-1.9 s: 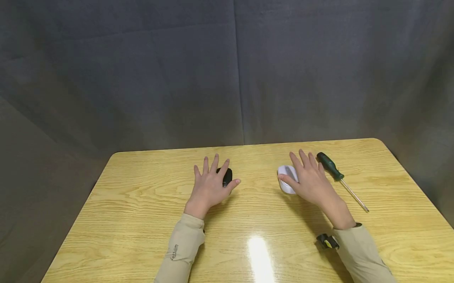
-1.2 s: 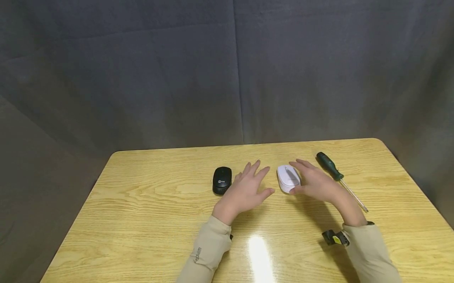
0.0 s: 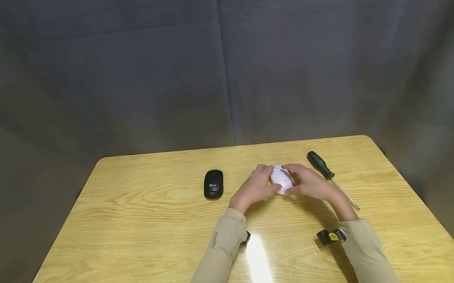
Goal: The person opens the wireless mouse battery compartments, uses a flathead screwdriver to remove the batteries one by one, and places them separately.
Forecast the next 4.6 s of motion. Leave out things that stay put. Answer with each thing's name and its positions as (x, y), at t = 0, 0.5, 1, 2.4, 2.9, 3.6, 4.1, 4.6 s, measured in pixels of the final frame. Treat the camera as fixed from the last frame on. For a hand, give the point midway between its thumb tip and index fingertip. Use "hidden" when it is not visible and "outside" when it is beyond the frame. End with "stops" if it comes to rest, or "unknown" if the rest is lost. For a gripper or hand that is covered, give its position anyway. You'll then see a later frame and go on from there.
white wireless mouse: (282, 180) (282, 180) (282, 180) (282, 181) (281, 176) (282, 169) stops
right hand: (280, 177) (280, 177) (279, 178) (280, 180) (282, 174) (285, 163) stops

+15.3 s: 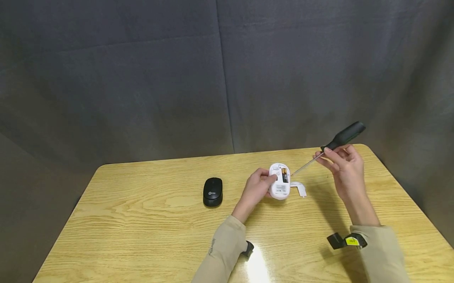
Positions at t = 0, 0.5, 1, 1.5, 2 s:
green-handled flathead screwdriver: (328, 148) (323, 148) (314, 152) (307, 154) (313, 151)
right hand: (322, 147) (317, 145) (307, 151) (302, 153) (308, 147)

